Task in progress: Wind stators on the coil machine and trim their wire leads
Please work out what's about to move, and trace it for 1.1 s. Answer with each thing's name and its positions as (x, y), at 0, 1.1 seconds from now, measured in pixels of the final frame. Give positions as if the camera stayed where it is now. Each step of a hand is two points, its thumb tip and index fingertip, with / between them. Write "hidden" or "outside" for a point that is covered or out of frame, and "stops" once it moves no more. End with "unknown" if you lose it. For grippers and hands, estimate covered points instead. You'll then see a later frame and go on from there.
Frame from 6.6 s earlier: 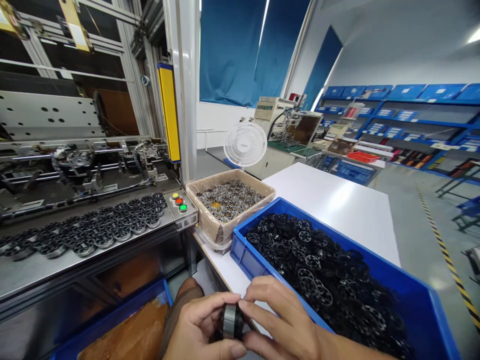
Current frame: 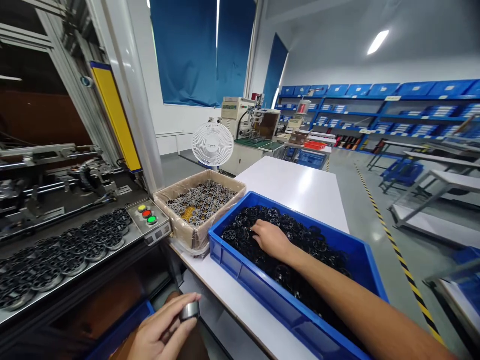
steel stator core: (190, 311) (207, 325)
left hand: (195, 320)/(198, 299) (219, 356)/(212, 301)
right hand: (248, 236)/(249, 234) (220, 341)/(223, 339)

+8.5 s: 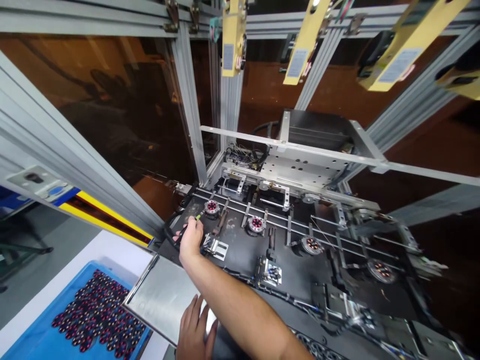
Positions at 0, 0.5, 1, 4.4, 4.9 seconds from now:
green and black wire cutters: hidden (195, 220) (223, 272) (403, 321) (295, 327)

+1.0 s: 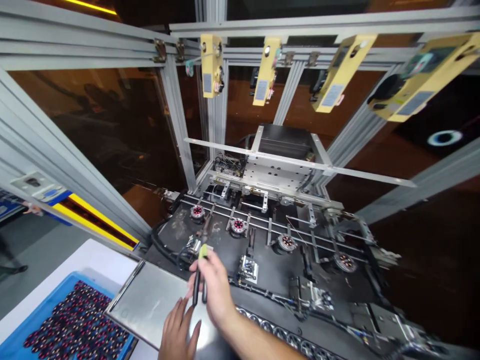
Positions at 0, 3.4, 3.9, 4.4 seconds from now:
green and black wire cutters: (202, 264) (356, 301) (270, 317) (195, 330)
right hand: (197, 258)/(194, 254) (362, 294)/(349, 291) unknown

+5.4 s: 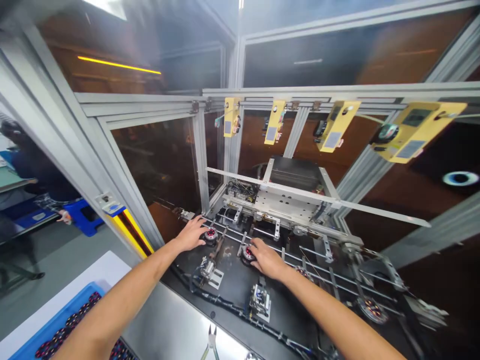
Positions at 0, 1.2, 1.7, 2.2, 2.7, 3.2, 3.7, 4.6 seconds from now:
red-wire wound stator: (210, 235) hidden (196, 241) (168, 322) stops
red-wire wound stator: (249, 253) (258, 282) outside (180, 329) (176, 325) stops
copper-wire wound stator: (303, 273) (303, 273) (303, 273) (303, 273) (303, 273) (304, 282) (327, 297) outside
right hand: (248, 259)/(246, 250) (257, 285)/(255, 289) outside (178, 355)/(176, 339) (387, 330)/(380, 322) (372, 321)/(368, 308) (370, 319)/(364, 307) (368, 316)/(366, 309)

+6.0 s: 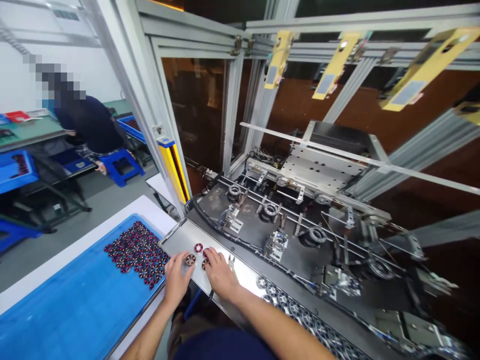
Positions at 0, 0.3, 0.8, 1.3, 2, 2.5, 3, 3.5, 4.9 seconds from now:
unwound black-capped stator: hidden (267, 318) (265, 324) (260, 325) (256, 322) (257, 317) (242, 261) (237, 185) (236, 185)
left hand: (194, 262)/(189, 254) (188, 270)/(182, 255) (215, 279)/(213, 260) (236, 314)/(239, 297) (242, 315)/(247, 308) unknown
right hand: (206, 270)/(200, 266) (269, 301)/(262, 290) (269, 340)/(260, 327) (259, 334)/(252, 317) (266, 338)/(262, 321) (271, 321)/(256, 313) (252, 257)/(246, 267) (232, 188)/(231, 184) (237, 196)/(233, 187)

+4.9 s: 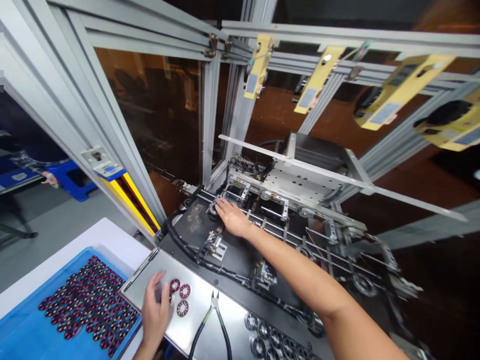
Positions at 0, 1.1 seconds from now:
unwound black-capped stator: (216, 205) (222, 219)
left hand: (166, 283)/(158, 271) outside/(231, 347)
right hand: (218, 218)/(212, 208) outside

